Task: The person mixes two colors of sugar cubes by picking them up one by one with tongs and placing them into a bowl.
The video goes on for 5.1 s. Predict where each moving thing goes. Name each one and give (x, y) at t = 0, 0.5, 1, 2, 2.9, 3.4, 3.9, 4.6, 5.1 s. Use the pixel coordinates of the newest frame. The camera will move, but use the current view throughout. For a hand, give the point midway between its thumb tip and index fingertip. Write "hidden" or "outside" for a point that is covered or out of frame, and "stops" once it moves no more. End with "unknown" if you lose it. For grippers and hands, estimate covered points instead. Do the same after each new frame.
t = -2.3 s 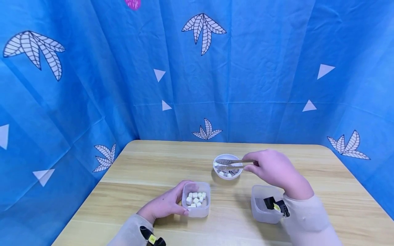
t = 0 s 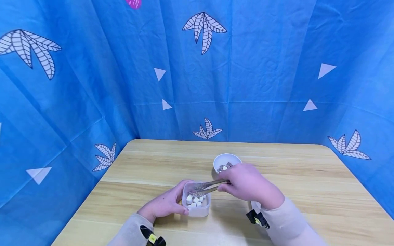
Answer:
metal tongs: (211, 187) (206, 193) (210, 187) (238, 163) (242, 166) (231, 169) (211, 189) (201, 199) (205, 194)
white sugar cube: hidden (189, 199) (191, 191) (220, 165) (226, 168) hidden hidden hidden hidden
right hand: (214, 187) (210, 195) (214, 188) (244, 166) (247, 169) (236, 171) (216, 189) (208, 200) (209, 196)

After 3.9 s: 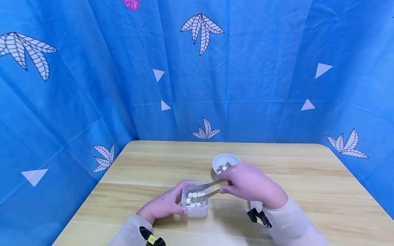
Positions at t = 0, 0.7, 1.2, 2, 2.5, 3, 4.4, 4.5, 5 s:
metal tongs: (211, 189) (201, 199) (205, 194) (213, 181) (234, 163) (248, 165) (214, 182) (212, 183) (204, 195)
white sugar cube: hidden hidden (189, 200) (194, 185) (215, 165) (232, 169) hidden hidden hidden
right hand: (215, 189) (208, 200) (209, 197) (218, 181) (241, 166) (254, 166) (219, 182) (215, 185) (208, 197)

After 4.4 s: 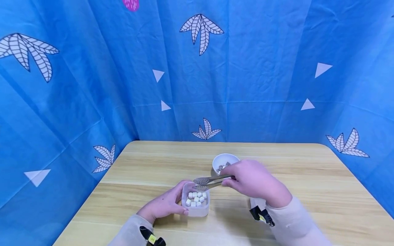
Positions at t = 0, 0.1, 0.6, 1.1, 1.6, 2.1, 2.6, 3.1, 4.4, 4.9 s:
metal tongs: (214, 182) (212, 183) (204, 195) (203, 196) (207, 189) (223, 170) (240, 161) (245, 162) (220, 176) (208, 192)
white sugar cube: hidden hidden hidden (188, 201) (190, 194) (203, 172) (223, 162) (229, 166) hidden hidden
right hand: (218, 182) (215, 185) (207, 197) (208, 198) (212, 190) (228, 172) (246, 162) (250, 164) (225, 178) (212, 193)

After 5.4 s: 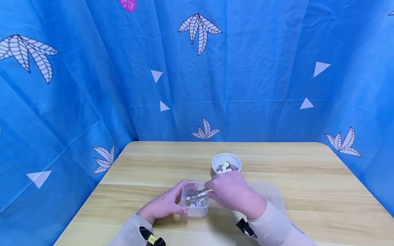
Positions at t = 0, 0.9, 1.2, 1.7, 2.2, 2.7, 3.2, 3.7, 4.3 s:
metal tongs: (201, 195) (209, 183) (213, 173) (232, 160) (242, 160) (244, 159) (230, 167) (211, 182) (202, 189)
white sugar cube: (188, 198) (190, 187) (195, 175) (214, 161) (226, 164) (226, 164) hidden hidden hidden
right hand: (207, 196) (211, 184) (218, 175) (237, 162) (247, 161) (248, 160) (233, 169) (214, 182) (207, 193)

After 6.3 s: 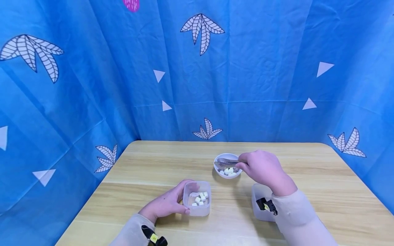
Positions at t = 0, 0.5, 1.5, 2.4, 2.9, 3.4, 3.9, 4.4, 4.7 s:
metal tongs: (231, 163) (234, 162) (215, 183) (203, 198) (208, 188) (219, 170) (235, 158) (247, 160) (247, 160)
white sugar cube: hidden hidden hidden (190, 203) (193, 193) (205, 171) (222, 158) (233, 162) (232, 162)
right hand: (235, 167) (237, 166) (218, 183) (208, 201) (211, 190) (224, 172) (240, 161) (252, 161) (252, 161)

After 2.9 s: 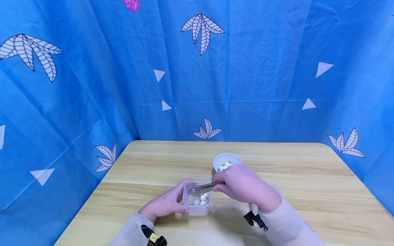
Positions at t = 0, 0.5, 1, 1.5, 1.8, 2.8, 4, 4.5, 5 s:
metal tongs: (207, 187) (219, 169) (235, 158) (247, 160) (247, 159) (212, 186) (204, 197) (209, 186) (226, 168)
white sugar cube: (193, 192) (204, 171) (221, 158) (232, 162) (232, 162) hidden hidden hidden hidden
white sugar cube: hidden hidden hidden hidden hidden hidden (192, 202) (196, 189) (212, 169)
right hand: (211, 189) (224, 171) (239, 160) (252, 161) (252, 160) (216, 186) (209, 200) (214, 187) (232, 169)

